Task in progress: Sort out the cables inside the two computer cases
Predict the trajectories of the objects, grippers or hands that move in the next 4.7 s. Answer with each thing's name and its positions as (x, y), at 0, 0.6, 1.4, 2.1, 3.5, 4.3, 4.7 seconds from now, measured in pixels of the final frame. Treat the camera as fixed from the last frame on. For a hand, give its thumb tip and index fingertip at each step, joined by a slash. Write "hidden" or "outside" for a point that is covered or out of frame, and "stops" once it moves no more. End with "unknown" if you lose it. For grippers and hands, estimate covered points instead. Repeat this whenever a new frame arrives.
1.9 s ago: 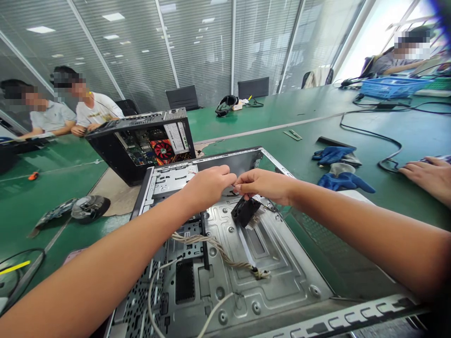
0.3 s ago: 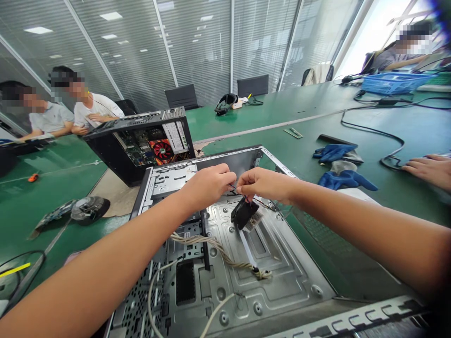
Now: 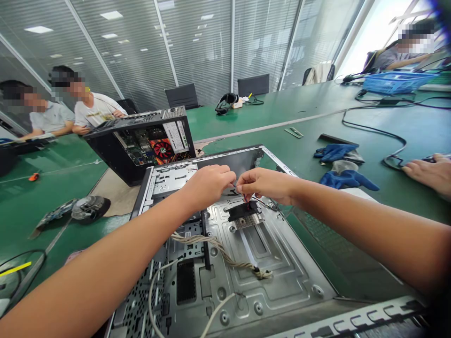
right hand: (238, 191)/(241, 193) (237, 192)/(242, 193) (237, 193)/(242, 194) (235, 193)/(242, 194) (238, 195)/(243, 197) (238, 197)/(239, 199) (240, 200)/(242, 203)

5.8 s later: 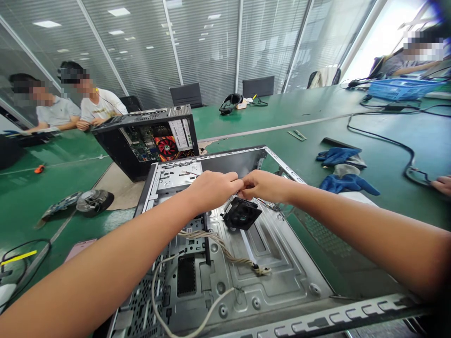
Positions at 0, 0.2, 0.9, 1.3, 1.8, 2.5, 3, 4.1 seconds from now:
black CPU cooler fan with heatsink and wire: (242, 215) (242, 215) (241, 218) (244, 208) (243, 219) (252, 230) (255, 238) (252, 226)
left hand: (232, 189)/(231, 190) (231, 190)/(232, 191) (232, 198)/(232, 200) (231, 193)/(236, 194) (224, 213)/(231, 213) (219, 233)/(223, 235) (218, 240)/(222, 242) (214, 233)/(219, 231)
right hand: (242, 196)/(250, 199) (242, 197)/(250, 200) (243, 204)/(240, 204) (243, 193)/(246, 196) (247, 216)/(248, 214) (254, 243)/(236, 219) (259, 258)/(236, 224) (238, 225)/(239, 209)

